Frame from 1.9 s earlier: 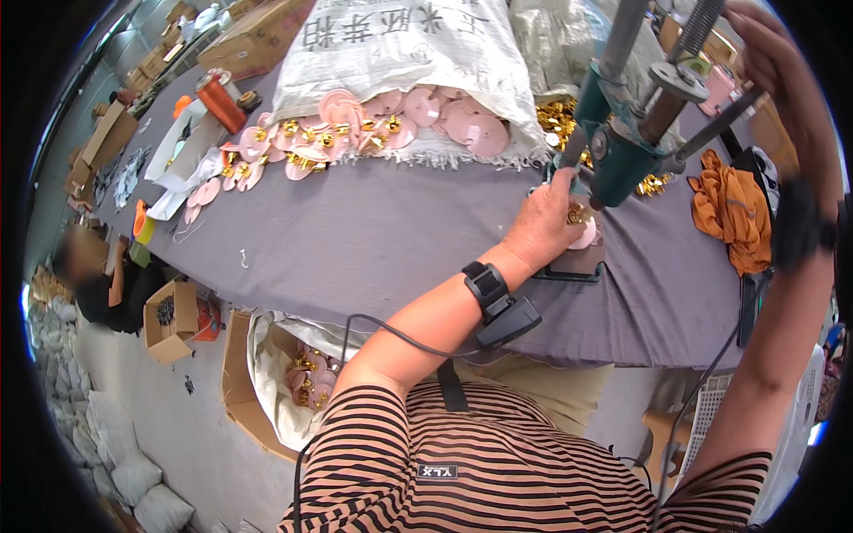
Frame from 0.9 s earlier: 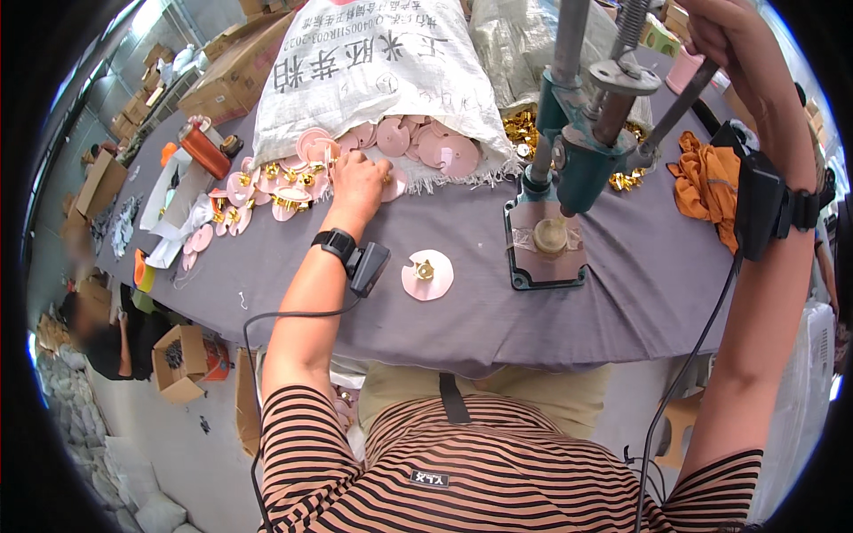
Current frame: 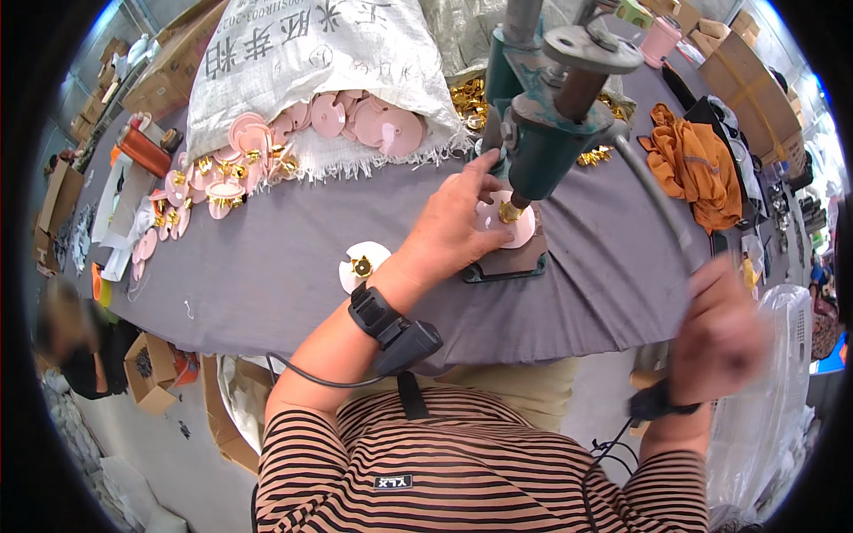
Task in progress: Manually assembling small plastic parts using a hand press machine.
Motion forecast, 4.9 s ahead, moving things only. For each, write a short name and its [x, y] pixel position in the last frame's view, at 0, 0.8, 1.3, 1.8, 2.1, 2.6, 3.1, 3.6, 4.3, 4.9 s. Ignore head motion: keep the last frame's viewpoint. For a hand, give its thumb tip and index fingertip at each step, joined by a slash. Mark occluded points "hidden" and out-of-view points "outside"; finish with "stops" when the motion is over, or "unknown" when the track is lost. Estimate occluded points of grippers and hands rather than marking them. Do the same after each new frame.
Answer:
metal press lever: [656, 197] [659, 71] [667, 73] [675, 75] [672, 76] [639, 75] [655, 197] [666, 91] [664, 66] [646, 76]
pink disc with gold fitting: [364, 266] [364, 266] [309, 325] hidden hidden hidden hidden hidden hidden hidden
pink disc with gold fitting: [509, 221] [381, 226] [284, 345] hidden hidden hidden hidden hidden hidden hidden
pink disc with gold fitting: hidden hidden hidden [267, 170] [330, 174] [504, 226] [514, 224] [500, 227] [344, 262] [344, 262]
pink disc with gold fitting: hidden hidden hidden hidden hidden hidden hidden hidden [266, 151] [508, 217]
left hand: [513, 232]/[499, 152] [381, 218]/[373, 185] [302, 333]/[297, 310] [281, 178]/[274, 166] [327, 174]/[330, 152] [501, 228]/[492, 207] [505, 224]/[497, 192] [508, 212]/[499, 180] [268, 151]/[267, 139] [504, 212]/[499, 156]
right hand: [712, 300]/[694, 291] outside unknown

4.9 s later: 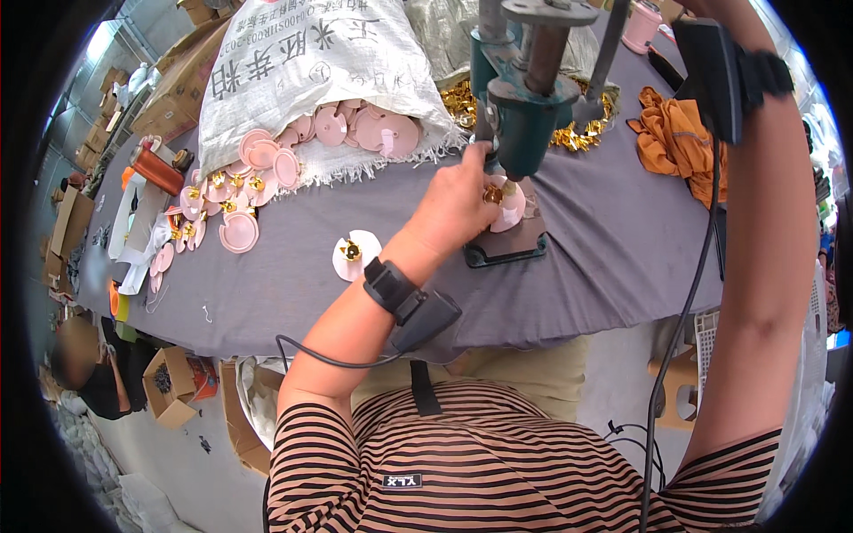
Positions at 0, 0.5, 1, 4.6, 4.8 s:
metal press lever: [606, 51] [595, 59] [622, 197] [631, 46] [637, 44]
pink disc with gold fitting: hidden hidden hidden [475, 210] [348, 262]
left hand: [499, 200]/[489, 147] [504, 216]/[508, 166] [506, 225]/[498, 146] [485, 202]/[468, 159] [375, 227]/[361, 198]
right hand: outside outside [610, 299]/[615, 308] outside outside

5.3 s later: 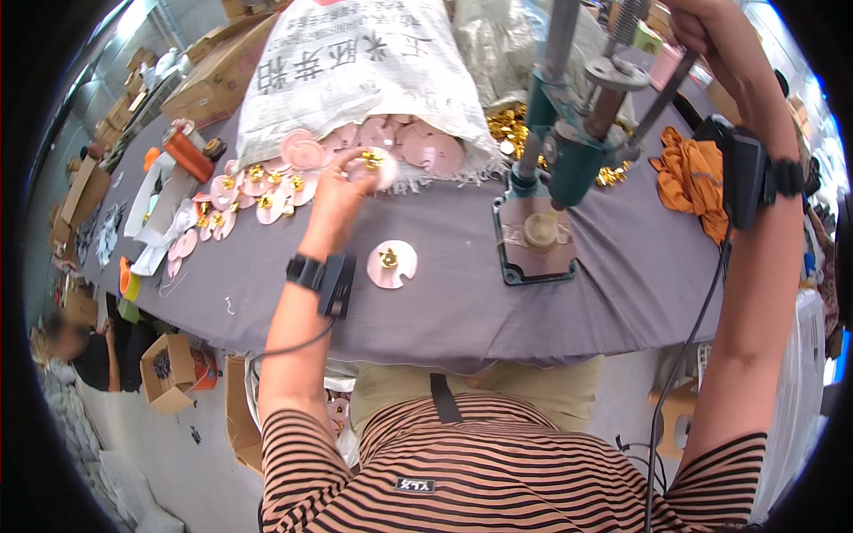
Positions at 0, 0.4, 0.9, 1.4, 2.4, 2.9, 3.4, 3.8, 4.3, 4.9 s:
metal press lever: [664, 97] [624, 90] [668, 157] [668, 131] [660, 112] [680, 132] [687, 141] [702, 146] [712, 146] [673, 125]
pink disc with gold fitting: [392, 264] [392, 264] [392, 264] [392, 264] [277, 412] hidden hidden hidden hidden hidden
pink disc with gold fitting: [373, 168] [536, 236] [536, 232] [541, 228] hidden hidden hidden hidden hidden hidden
left hand: [380, 180]/[376, 151] [531, 241]/[522, 220] [529, 235]/[519, 209] [544, 224]/[531, 192] [276, 374]/[268, 357] [225, 168]/[218, 165] [270, 185]/[258, 179] [252, 191]/[234, 184] [259, 205]/[255, 209] [289, 142]/[279, 139]
right hand: outside outside [724, 116]/[717, 110] [716, 49]/[705, 63] [681, 15]/[662, 8] [715, 63]/[710, 66] [736, 75]/[728, 74] [738, 90]/[731, 86] [750, 96]/[741, 90] [716, 62]/[700, 55]

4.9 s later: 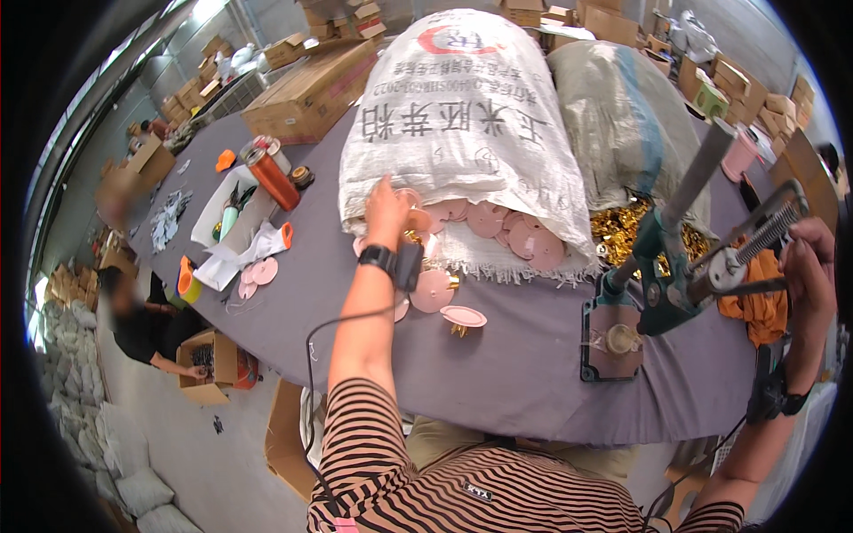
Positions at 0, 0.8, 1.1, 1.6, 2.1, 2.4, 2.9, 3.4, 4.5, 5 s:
metal press lever: [757, 286] [754, 285] [758, 268] [755, 274] [724, 340] [755, 245] [757, 217] [746, 249] [754, 260] [751, 252]
pink disc with gold fitting: hidden [468, 264] [599, 325] [625, 334] [627, 340] [621, 334] [521, 362] [521, 362] [521, 362] [504, 374]
pink disc with gold fitting: [462, 317] [462, 317] [462, 317] [462, 317] [462, 317] [462, 317] [468, 297] [612, 339] [603, 333] [478, 388]
left hand: [407, 190]/[396, 182] [474, 264]/[476, 250] [597, 329]/[599, 272] [628, 341]/[625, 286] [623, 344]/[627, 290] [622, 339]/[616, 291] [460, 321]/[476, 309] [625, 352]/[625, 327] [610, 336]/[600, 302] [496, 382]/[486, 364]
right hand: [804, 239]/[795, 226] [796, 214]/[781, 197] [782, 175]/[770, 178] [788, 189]/[779, 189] [710, 419]/[717, 421] [765, 141]/[757, 143] [752, 130]/[744, 130] [751, 135]/[747, 144] [776, 157]/[771, 164] [776, 153]/[764, 143]

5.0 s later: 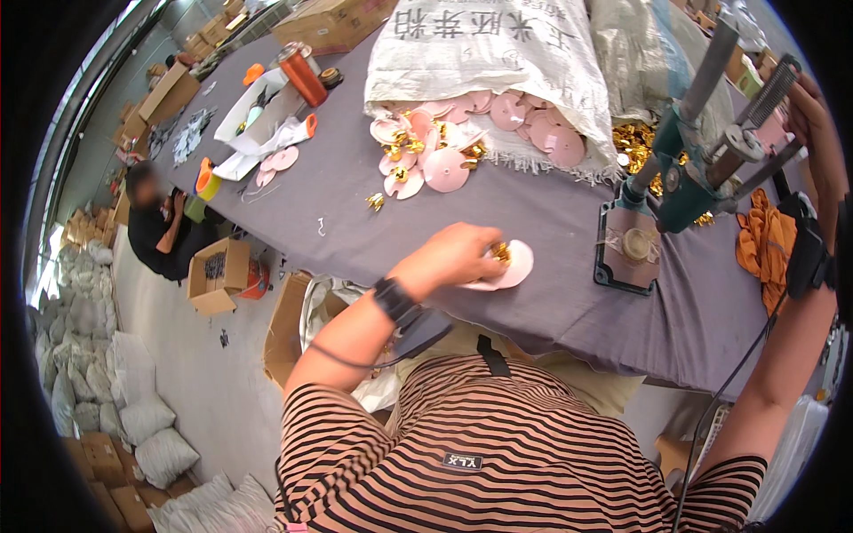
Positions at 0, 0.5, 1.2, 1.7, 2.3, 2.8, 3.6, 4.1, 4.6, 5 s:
metal press lever: [769, 167] [772, 168] [775, 170] [785, 196] [776, 217] [775, 197] [772, 165] [768, 226] [776, 191] [769, 166]
pink disc with gold fitting: hidden hidden [642, 246] [665, 249] [650, 244] [530, 262] stops
pink disc with gold fitting: hidden hidden hidden hidden hidden hidden [632, 246] [635, 247] [647, 248] [535, 254]
left hand: [500, 269]/[493, 251] [398, 198]/[387, 184] [622, 258]/[615, 211] [643, 256]/[638, 199] [645, 247]/[646, 196] [444, 234]/[454, 216] [630, 252]/[633, 230] [634, 253]/[634, 223] [648, 252]/[644, 206] [556, 270]/[552, 241]

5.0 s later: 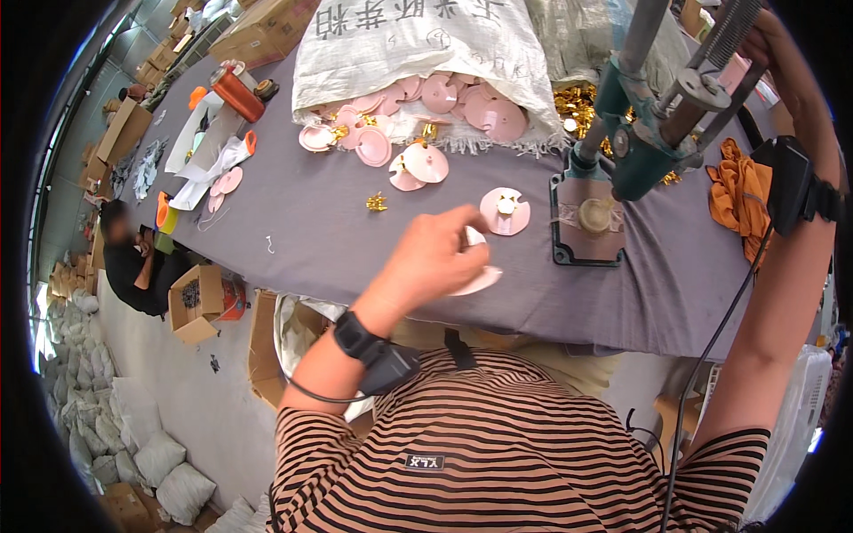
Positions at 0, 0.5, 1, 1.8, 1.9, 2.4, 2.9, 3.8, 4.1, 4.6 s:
metal press lever: [730, 109] [730, 110] [729, 110] [709, 129] [727, 191] [730, 174] [733, 101] [718, 102] [722, 199] [743, 137]
pink disc with gold fitting: [477, 278] [366, 311] hidden hidden hidden hidden hidden hidden hidden hidden
pink disc with gold fitting: [473, 244] [343, 341] hidden hidden hidden hidden hidden hidden hidden hidden
pink disc with gold fitting: [504, 211] [504, 211] [503, 210] [583, 215] [599, 218] [598, 216] [496, 229] stops
left hand: [498, 257]/[492, 227] [364, 322]/[357, 302] [494, 213]/[490, 190] [580, 222]/[571, 179] [594, 227]/[588, 181] [601, 220]/[597, 177] [459, 164]/[467, 154] [599, 222]/[595, 200] [595, 225]/[592, 190] [601, 215]/[592, 183]

